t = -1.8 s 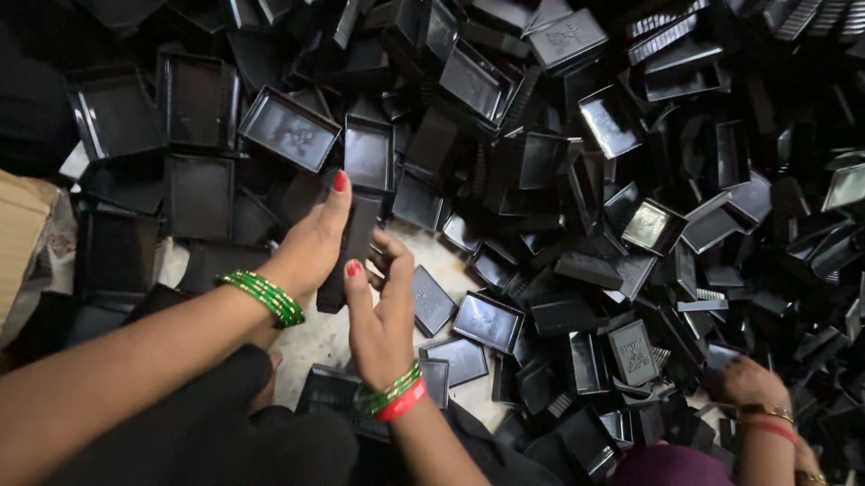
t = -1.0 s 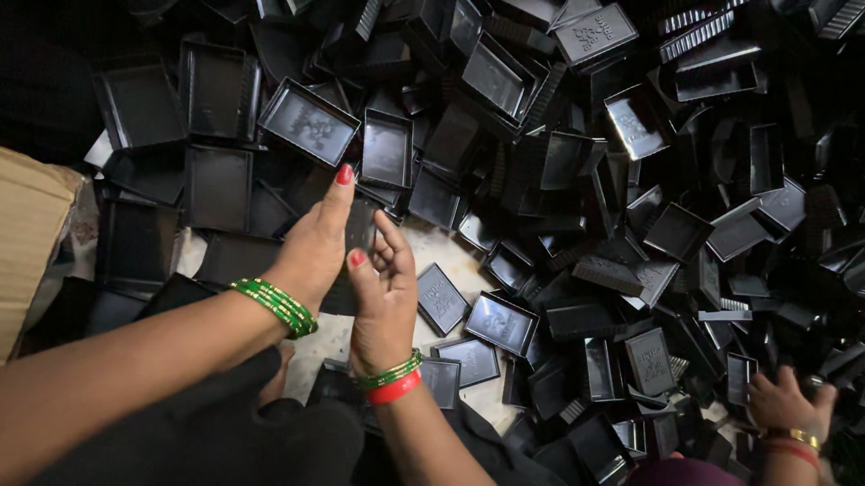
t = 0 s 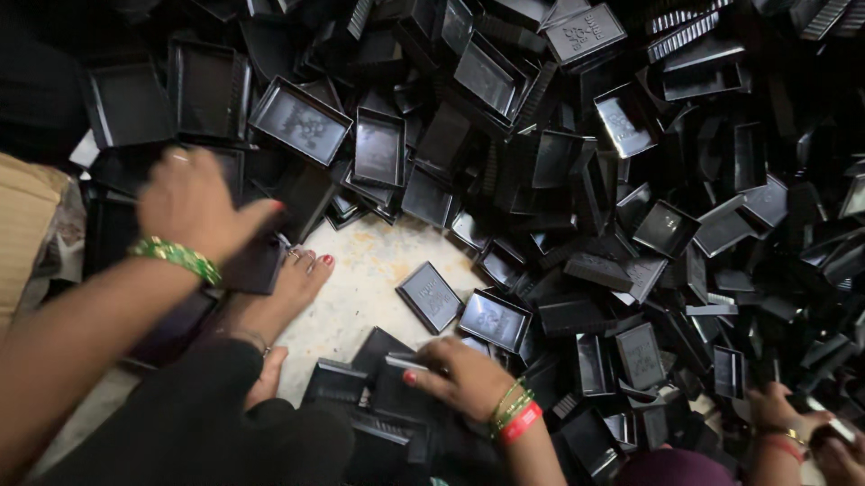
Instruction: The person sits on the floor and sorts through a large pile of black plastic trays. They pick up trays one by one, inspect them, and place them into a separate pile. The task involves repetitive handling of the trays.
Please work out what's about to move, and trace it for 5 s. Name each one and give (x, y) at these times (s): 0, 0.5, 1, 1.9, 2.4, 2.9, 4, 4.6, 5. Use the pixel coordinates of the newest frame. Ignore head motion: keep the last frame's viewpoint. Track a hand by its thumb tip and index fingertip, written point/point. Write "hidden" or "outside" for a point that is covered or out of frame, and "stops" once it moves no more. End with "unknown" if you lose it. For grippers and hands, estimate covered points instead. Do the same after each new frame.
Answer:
black plastic case: (409, 387) (436, 385) (436, 385) (436, 385) (436, 385) hidden hidden hidden hidden
black plastic tray: (223, 175) (201, 177) (374, 239) (379, 257) (381, 256) (396, 380) hidden hidden hidden
black plastic tray: hidden (551, 141) (401, 273) (387, 271) (384, 260) (402, 382) hidden hidden hidden
ribbed black plastic tray: hidden hidden hidden hidden hidden hidden (358, 240) (331, 252) (327, 241)
small black plastic tray: hidden hidden hidden hidden hidden hidden (432, 248) (406, 255) (372, 266)
left hand: (285, 206)/(217, 170) (230, 218)/(203, 196) (340, 227)/(361, 223) (378, 262)/(355, 210) (367, 212)/(346, 236) (329, 263)/(309, 273) (383, 234)/(386, 227) (357, 236)/(348, 235) (337, 207)/(337, 204)
right hand: (411, 366)/(425, 352) (543, 157)/(569, 92) (410, 235)/(420, 243) (429, 235)/(383, 228) (422, 236)/(377, 219) (392, 401)/(383, 364) (440, 263)/(466, 217) (374, 287)/(412, 244) (409, 301)/(441, 259)

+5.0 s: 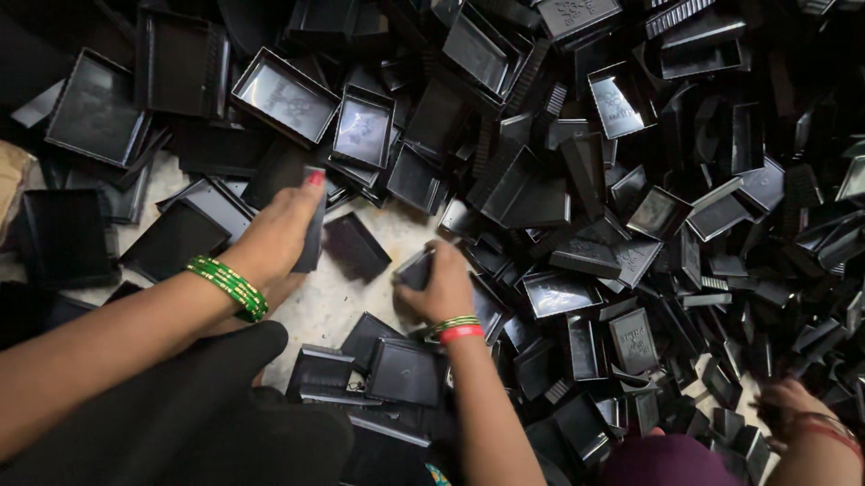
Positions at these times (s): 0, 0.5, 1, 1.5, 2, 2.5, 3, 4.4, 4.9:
ribbed black plastic tray: (311, 223) (361, 240) (376, 209) (377, 308) (423, 361) hidden hidden hidden hidden
small black plastic tray: (358, 246) (358, 246) (358, 246) (358, 246) (348, 268) (391, 234) (395, 249) (403, 398) (403, 398)
small black plastic lid: (415, 270) (381, 234) (396, 210) (396, 307) hidden hidden hidden hidden hidden
small glossy black tray: (487, 302) (487, 302) (487, 302) (487, 302) (434, 292) (409, 269) (405, 262) hidden hidden
flat black plastic lid: (172, 242) (172, 242) (172, 242) (172, 242) (172, 242) (172, 242) (172, 242) (172, 242) (209, 237)
left hand: (320, 186)/(322, 184) (369, 200)/(359, 201) (371, 205)/(353, 190) (381, 270)/(350, 270) (336, 262)/(365, 238) (408, 211)/(378, 204) (411, 260)/(392, 237) (271, 234)/(238, 194) (244, 253)/(235, 197)
right hand: (398, 285)/(431, 242) (382, 213)/(389, 181) (404, 232)/(390, 194) (392, 321)/(393, 283) (448, 286)/(464, 260) (434, 252)/(418, 246) (454, 226)/(406, 208) (387, 276)/(413, 212) (462, 248)/(451, 230)

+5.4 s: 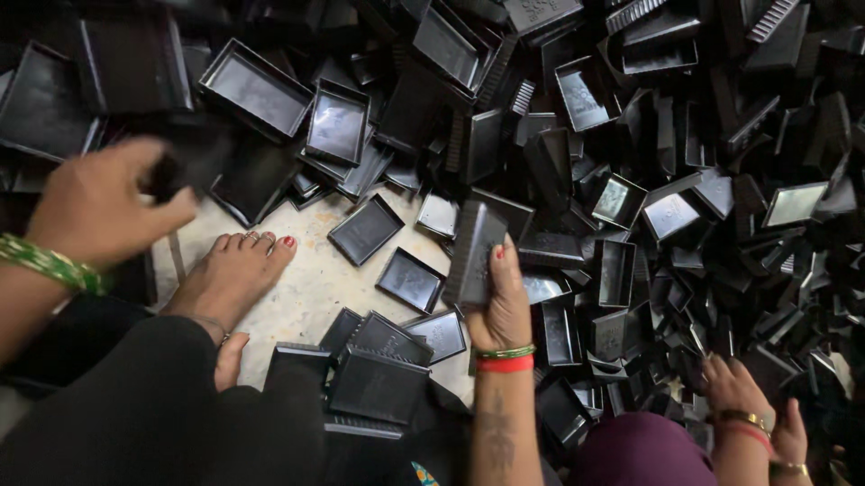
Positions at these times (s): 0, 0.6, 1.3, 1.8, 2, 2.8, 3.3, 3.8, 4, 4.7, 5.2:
ribbed black plastic tray: (476, 254) (360, 263) (376, 211) (357, 252) (365, 312) hidden hidden hidden hidden hidden hidden
flat black plastic lid: (182, 165) (356, 229) (365, 208) (356, 246) (366, 311) hidden hidden hidden hidden hidden hidden
small black plastic tray: (365, 228) (365, 228) (365, 228) (365, 228) (365, 228) (365, 228) (386, 222) (420, 271) (402, 273) (399, 291) (393, 337)
small black plastic lid: hidden hidden hidden hidden hidden (473, 212) (439, 255) (434, 271) (417, 278) (400, 290) (394, 332)
left hand: (188, 192)/(186, 174) (384, 223)/(359, 207) (383, 223)/(358, 217) (366, 220)/(326, 224) (354, 246)/(311, 271) (354, 269)/(336, 212) (369, 262)/(348, 216) (394, 291)/(410, 238) (386, 287)/(401, 235) (391, 275)/(376, 281) (316, 249)/(288, 231)
right hand: (496, 249)/(488, 226) (401, 241)/(365, 219) (399, 237)/(389, 198) (363, 250)/(367, 221) (368, 304)/(361, 284) (453, 232)/(490, 193) (448, 251)/(462, 224) (438, 287)/(432, 224) (424, 289)/(421, 225) (405, 255)/(405, 255) (388, 278)/(392, 268)

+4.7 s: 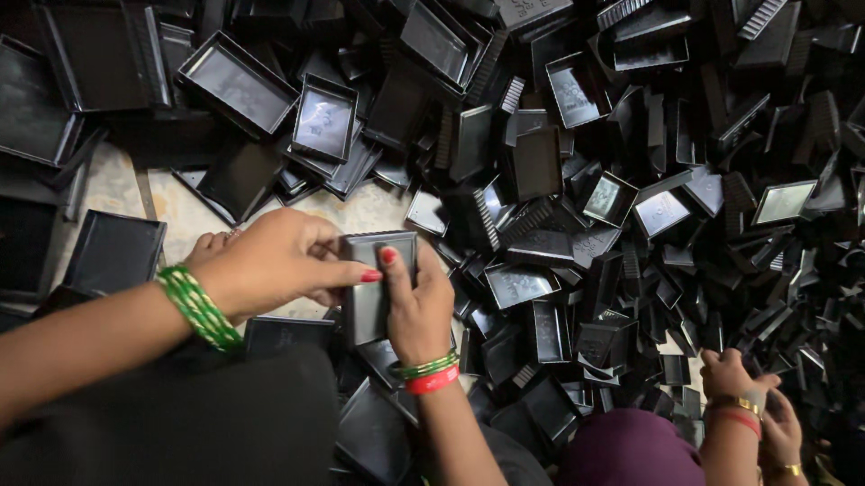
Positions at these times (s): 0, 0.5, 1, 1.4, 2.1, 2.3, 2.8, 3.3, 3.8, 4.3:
small black plastic tray: (372, 286) (371, 331) hidden hidden hidden hidden hidden hidden hidden hidden
small black plastic lid: (381, 286) (378, 329) hidden hidden hidden hidden hidden hidden hidden hidden
glossy ribbed black tray: (324, 119) (324, 119) (334, 133) (328, 245) (290, 213) (278, 207) (289, 205) (297, 209) (337, 222) (340, 251)
black plastic lid: hidden hidden hidden hidden hidden hidden hidden (383, 199) (378, 224) (354, 250)
small black plastic tray: hidden hidden (426, 270) (383, 275) (360, 240) (393, 243) (396, 251) hidden hidden hidden
black plastic lid: hidden hidden hidden hidden hidden hidden (381, 163) (330, 227) hidden hidden
left hand: (372, 270)/(357, 277) (299, 245)/(272, 227) (347, 154)/(330, 138) (323, 199)/(334, 195) (293, 190)/(296, 228) (275, 183)/(295, 218) (278, 190)/(291, 218) (293, 192)/(302, 203) (329, 223)/(341, 207) (331, 254)/(346, 221)
right hand: (386, 250)/(387, 251) (371, 274)/(377, 264) (443, 255)/(455, 247) (404, 251)/(396, 247) (372, 216)/(379, 201) (389, 207)/(411, 194) (393, 176)/(416, 176) (376, 210)/(410, 195) (368, 220)/(386, 169) (338, 257)/(363, 188)

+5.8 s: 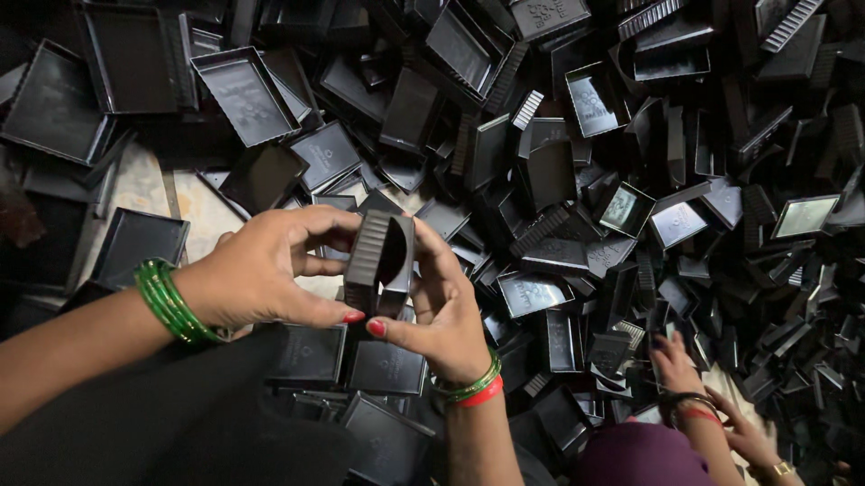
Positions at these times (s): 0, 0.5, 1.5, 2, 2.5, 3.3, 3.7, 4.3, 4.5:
black plastic lid: hidden hidden (346, 232) (346, 200) (380, 233) (372, 212) (376, 261) (286, 376) (309, 363)
ribbed black plastic tray: hidden hidden (440, 270) (463, 250) (424, 233) (391, 211) (381, 260) (290, 375) hidden
left hand: (347, 315)/(378, 237) (358, 302)/(379, 230) (340, 244)/(353, 234) (353, 210)/(326, 193) (392, 219)/(374, 183) (374, 152)/(373, 153) (368, 249)/(366, 225) (286, 250)/(271, 211) (366, 248)/(407, 207)
right hand: (371, 330)/(405, 218) (358, 321)/(407, 205) (316, 336)/(292, 295) (431, 248)/(467, 231) (446, 218)/(446, 176) (410, 200)/(382, 181) (391, 257)/(384, 242) (302, 344)/(300, 312) (423, 255)/(433, 241)

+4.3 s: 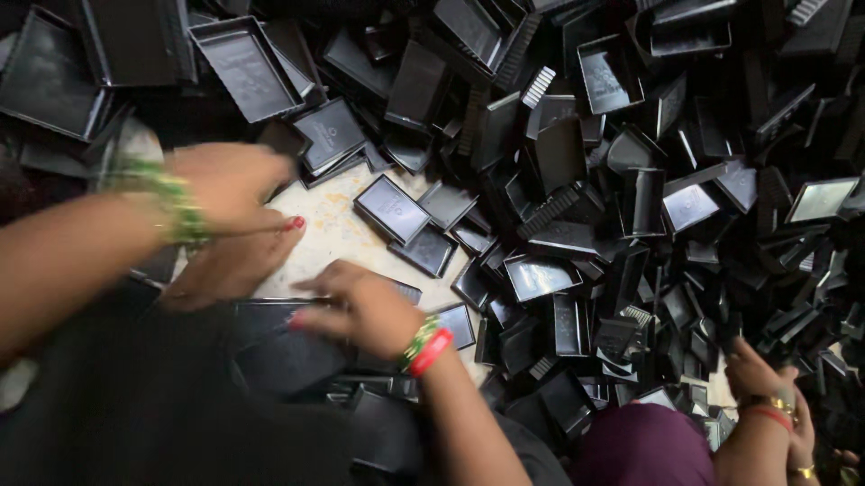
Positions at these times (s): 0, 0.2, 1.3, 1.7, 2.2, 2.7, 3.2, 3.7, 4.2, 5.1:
black plastic lid: (291, 354) (313, 341) (313, 341) (313, 341) (313, 341) hidden hidden hidden hidden hidden
small glossy black lid: (392, 209) (401, 217) (419, 179) (433, 197) (441, 197) (417, 204) (472, 295) (388, 353) (391, 356) (442, 334)
ribbed black plastic tray: (426, 250) (430, 247) (419, 223) (457, 213) (454, 201) (420, 207) (472, 298) (384, 357) (389, 360) (434, 335)
ribbed black plastic case: (401, 289) (401, 289) (401, 289) (401, 289) (401, 289) (401, 289) (396, 291) (326, 311) (323, 323) (330, 323)
left hand: (289, 230)/(273, 190) (370, 229)/(412, 188) (424, 194)/(430, 195) (436, 217)/(432, 201) (445, 226)/(449, 194) (427, 191)/(376, 187) (383, 292)/(385, 279) (297, 340)/(301, 312) (266, 366)/(316, 281) (285, 331)/(325, 267)
right hand: (306, 323)/(304, 291) (427, 237)/(437, 222) (434, 213)/(439, 203) (476, 198)/(461, 169) (472, 196)/(460, 163) (427, 219)/(421, 209) (483, 303)/(484, 280) (390, 377)/(374, 311) (391, 402)/(405, 321) (445, 331)/(430, 310)

